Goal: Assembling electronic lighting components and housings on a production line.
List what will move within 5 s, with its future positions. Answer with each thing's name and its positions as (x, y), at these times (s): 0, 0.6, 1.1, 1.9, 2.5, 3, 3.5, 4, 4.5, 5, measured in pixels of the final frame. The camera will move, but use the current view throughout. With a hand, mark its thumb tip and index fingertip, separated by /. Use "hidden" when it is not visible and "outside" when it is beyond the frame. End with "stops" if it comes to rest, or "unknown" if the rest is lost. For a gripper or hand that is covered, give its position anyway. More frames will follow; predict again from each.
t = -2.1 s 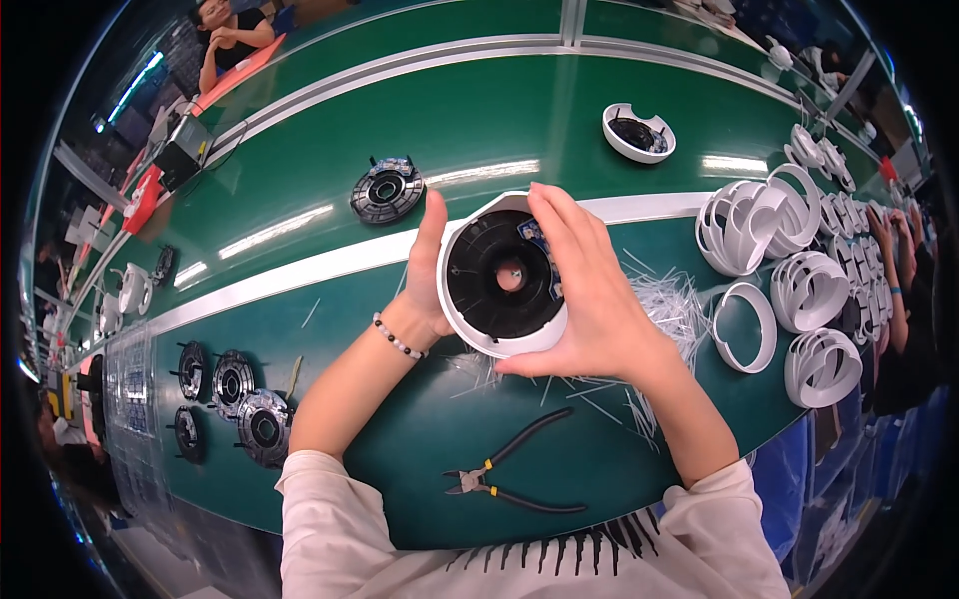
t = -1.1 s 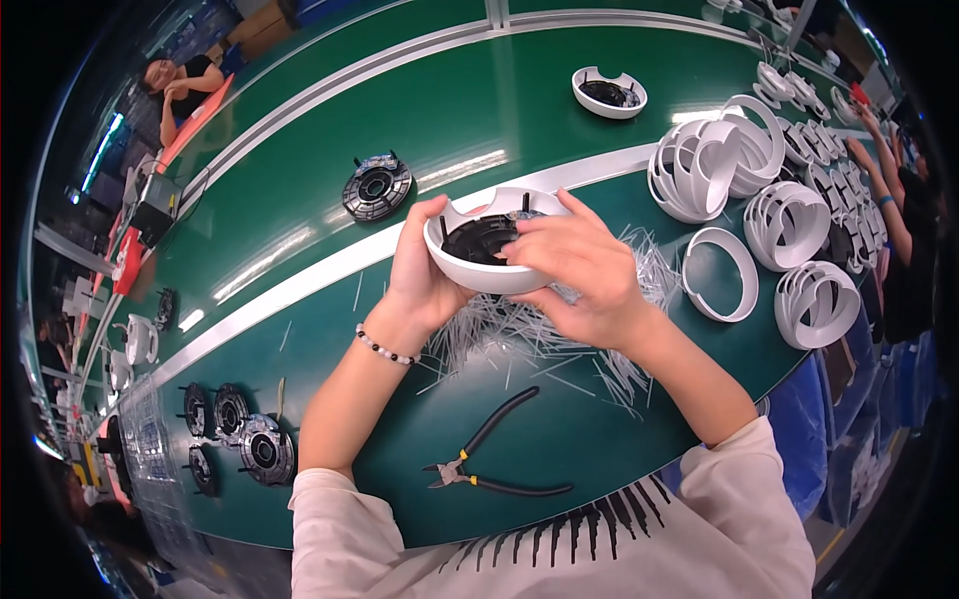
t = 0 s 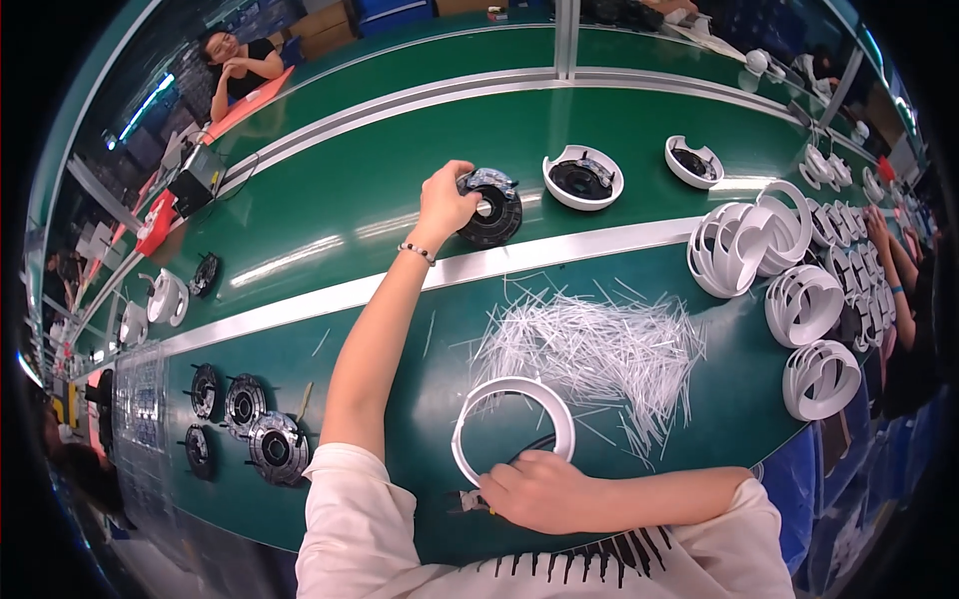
black disc with circuit board: (485, 208) (418, 341) (423, 340) (460, 279) (442, 307) (494, 232) (504, 175) stops
white plastic ring housing: (512, 431) (485, 442) (515, 285) (483, 275) (466, 306) (499, 229) (506, 173) stops
black disc with circuit board: (205, 274) (205, 274) (205, 274) (205, 274) (205, 274) (205, 274) (205, 274) (299, 224) (330, 215) (403, 179)
white plastic ring housing: hidden hidden hidden hidden hidden hidden (791, 222) (778, 259) (524, 474) (507, 468)
left hand: (477, 193)/(466, 164) (437, 314)/(448, 295) (431, 311)/(433, 293) (435, 234)/(492, 235) (443, 254)/(514, 246) (445, 197)/(482, 199) (446, 163)/(425, 161) (303, 196)/(296, 180) (330, 213)/(321, 214) (416, 193)/(410, 184)
right hand: (500, 498)/(498, 486) (527, 487)/(466, 405) (503, 343)/(548, 232) (480, 349)/(541, 218) (496, 374)/(515, 223) (570, 366)/(600, 274) (781, 246)/(782, 218) (820, 218)/(819, 205) (560, 435)/(568, 428) (520, 523)/(490, 421)

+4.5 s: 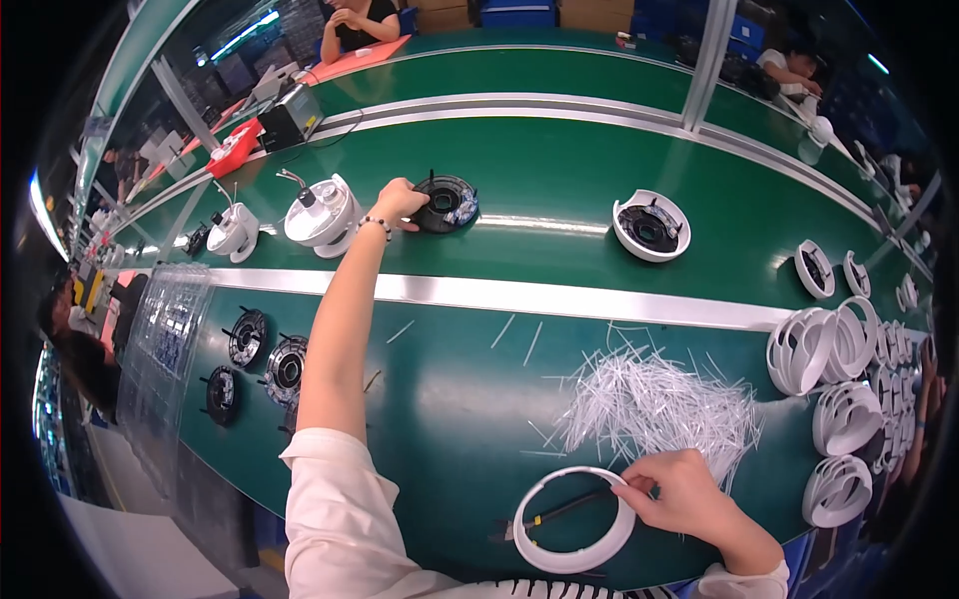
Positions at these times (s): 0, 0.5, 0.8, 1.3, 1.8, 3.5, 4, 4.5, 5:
black disc with circuit board: (444, 204) (585, 207) (627, 240) (696, 344) (658, 365) (604, 232) (657, 244) stops
white plastic ring housing: (574, 520) (564, 512) (563, 518) (696, 343) (654, 364) (606, 231) (659, 244) stops
black and yellow cutting pliers: (548, 530) (548, 530) (548, 530) (548, 530) (548, 530) (548, 530) (558, 535) (652, 126) (545, 161)
left hand: (429, 197)/(417, 195) (543, 211)/(536, 198) (574, 240)/(576, 225) (633, 331)/(644, 296) (603, 286)/(656, 308) (569, 193)/(572, 205) (568, 239)/(579, 220) (466, 193)/(458, 192) (496, 198)/(489, 202)
right hand: (620, 490)/(628, 485) (552, 563)/(562, 464) (557, 569)/(558, 476) (645, 408)/(767, 290) (605, 434)/(719, 302) (570, 591)/(555, 524) (604, 548)/(576, 501) (689, 151)/(683, 107) (586, 155)/(556, 133)

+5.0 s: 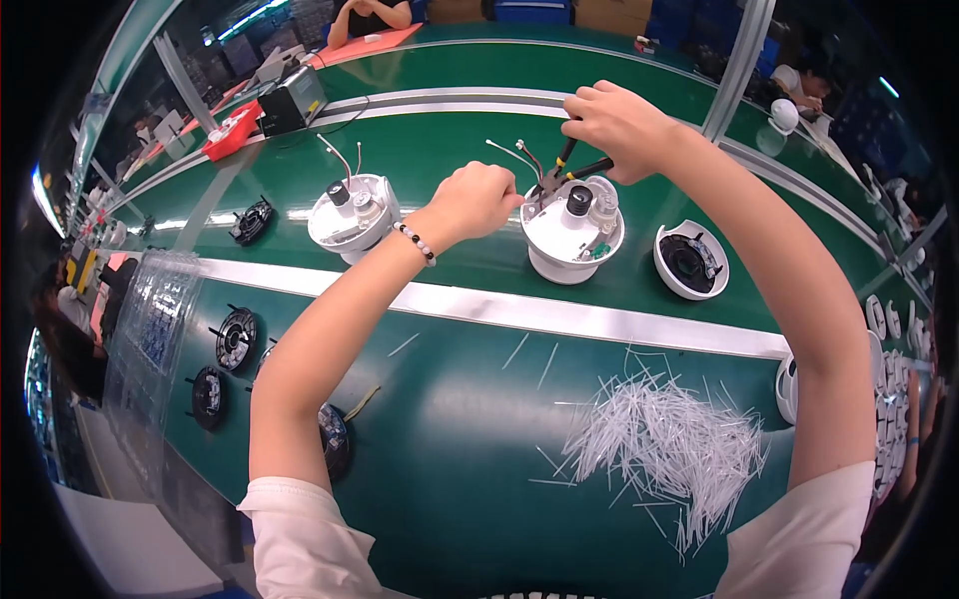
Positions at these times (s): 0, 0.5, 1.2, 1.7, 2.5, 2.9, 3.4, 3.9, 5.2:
black disc with circuit board: (252, 222) (252, 222) (252, 222) (252, 222) (252, 222) (252, 222) (252, 222) (252, 222) (424, 212)
black and yellow cutting pliers: (569, 165) (645, 146) (574, 139) (499, 128) (505, 163) (577, 154) (563, 146) (691, 467) (534, 563)
white camera body with wires: (354, 216) (354, 216) (354, 216) (354, 216) (354, 216) (517, 216) (782, 286) stops
white cable tie tail: hidden hidden hidden hidden hidden (477, 178) (427, 185) hidden hidden
left hand: (514, 201)/(505, 204) (586, 242)/(578, 248) (199, 279)/(153, 210) (351, 209)/(358, 170) (440, 179)/(429, 179) (455, 186)/(451, 183) (411, 203)/(412, 206) (535, 331)/(550, 299) (390, 199)/(372, 202)
right hand: (613, 162)/(584, 135) (686, 149)/(676, 127) (615, 141)/(587, 95) (546, 133)/(520, 96) (552, 163)/(544, 147) (613, 160)/(601, 136) (611, 160)/(592, 123) (717, 471)/(715, 413) (546, 585)/(540, 540)

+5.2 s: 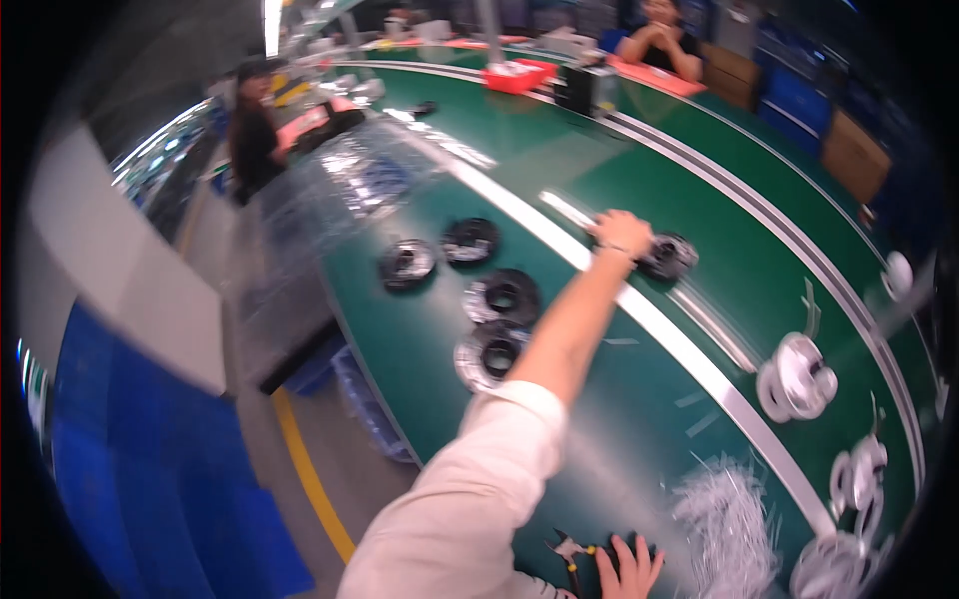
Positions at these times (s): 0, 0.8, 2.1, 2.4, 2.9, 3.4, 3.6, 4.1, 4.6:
black disc with circuit board: (667, 256) (700, 228) (733, 385) (746, 385) (759, 391) (765, 421) (740, 429) (737, 444) (731, 432)
white plastic ring housing: hidden hidden (813, 554) (650, 562) (630, 564) (766, 434) (736, 427) (738, 449) (737, 439)
left hand: (641, 227)/(622, 218) (680, 222)/(681, 217) (720, 378)/(723, 369) (728, 395)/(738, 367) (741, 405)/(749, 376) (723, 469)/(764, 413) (736, 371)/(759, 406) (743, 377)/(761, 426) (740, 378)/(761, 412)
right hand: (570, 588)/(603, 548) (617, 589)/(633, 580) (763, 577)/(767, 579) (602, 578)/(610, 584) (583, 598)/(656, 537) (767, 441)/(808, 427) (703, 455)/(792, 419) (709, 474)/(802, 435) (706, 473)/(788, 424)

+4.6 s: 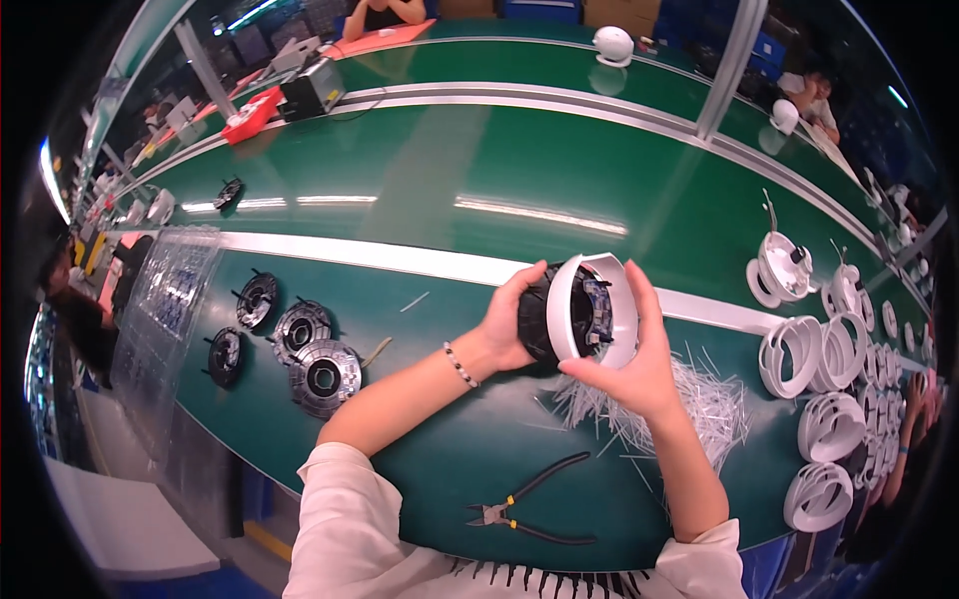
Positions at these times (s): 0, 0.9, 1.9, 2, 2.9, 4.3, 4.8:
black disc with circuit board: (566, 314) (558, 337) (609, 328) (621, 339) (721, 244) stops
white plastic ring housing: (592, 313) (558, 340) (612, 336) (624, 348) (721, 244) stops
black disc with circuit board: (324, 377) (324, 377) (324, 377) (324, 377) (324, 377) (402, 380) (487, 274)
left hand: (544, 258)/(594, 274) (549, 317)/(587, 306) (562, 309)/(580, 318) (576, 316)/(592, 329) (609, 220)/(574, 196) (381, 362)/(382, 341) (465, 268)/(449, 242)
right hand: (564, 368)/(634, 268) (531, 393)/(601, 277) (618, 381)/(585, 360) (623, 398)/(594, 371) (660, 451)/(685, 416) (599, 518)/(613, 481) (593, 504)/(605, 473)

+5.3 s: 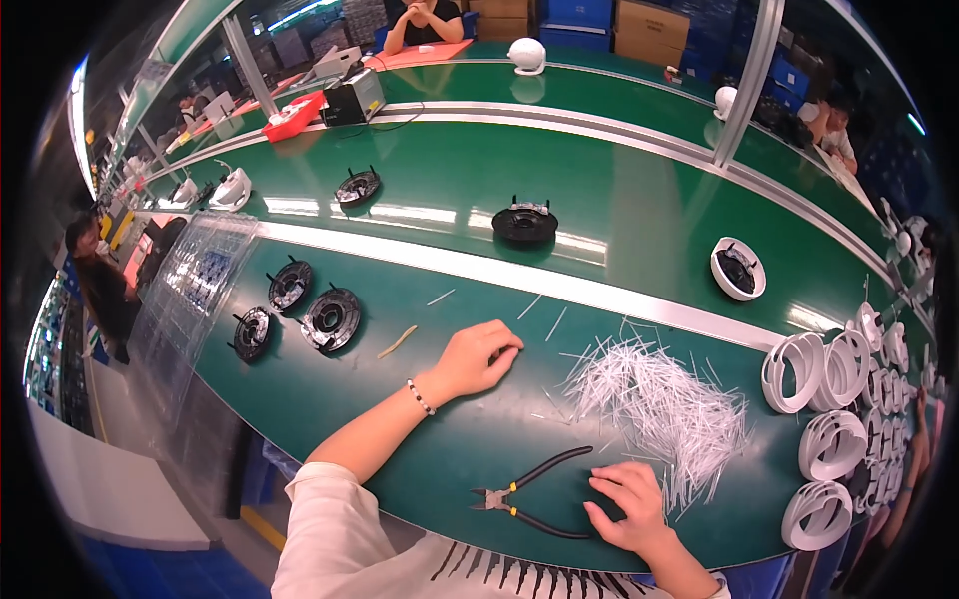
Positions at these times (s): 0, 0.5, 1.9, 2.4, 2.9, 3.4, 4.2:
black disc with circuit board: (524, 223) (548, 229) (625, 247) (588, 247) (617, 253) (615, 303) (621, 317)
white plastic ring housing: hidden hidden (571, 486) (559, 493) (704, 302) (640, 304) (613, 323)
left hand: (511, 352)/(515, 347) (533, 212)/(537, 169) (626, 222)/(634, 193) (567, 257)/(572, 223) (599, 272)/(594, 227) (595, 270)/(611, 274) (575, 261)/(632, 283)
right hand: (593, 502)/(598, 482) (655, 454)/(662, 440) (602, 452)/(600, 437) (548, 540)/(565, 433) (669, 350)/(742, 274) (608, 353)/(692, 256) (587, 381)/(668, 274)

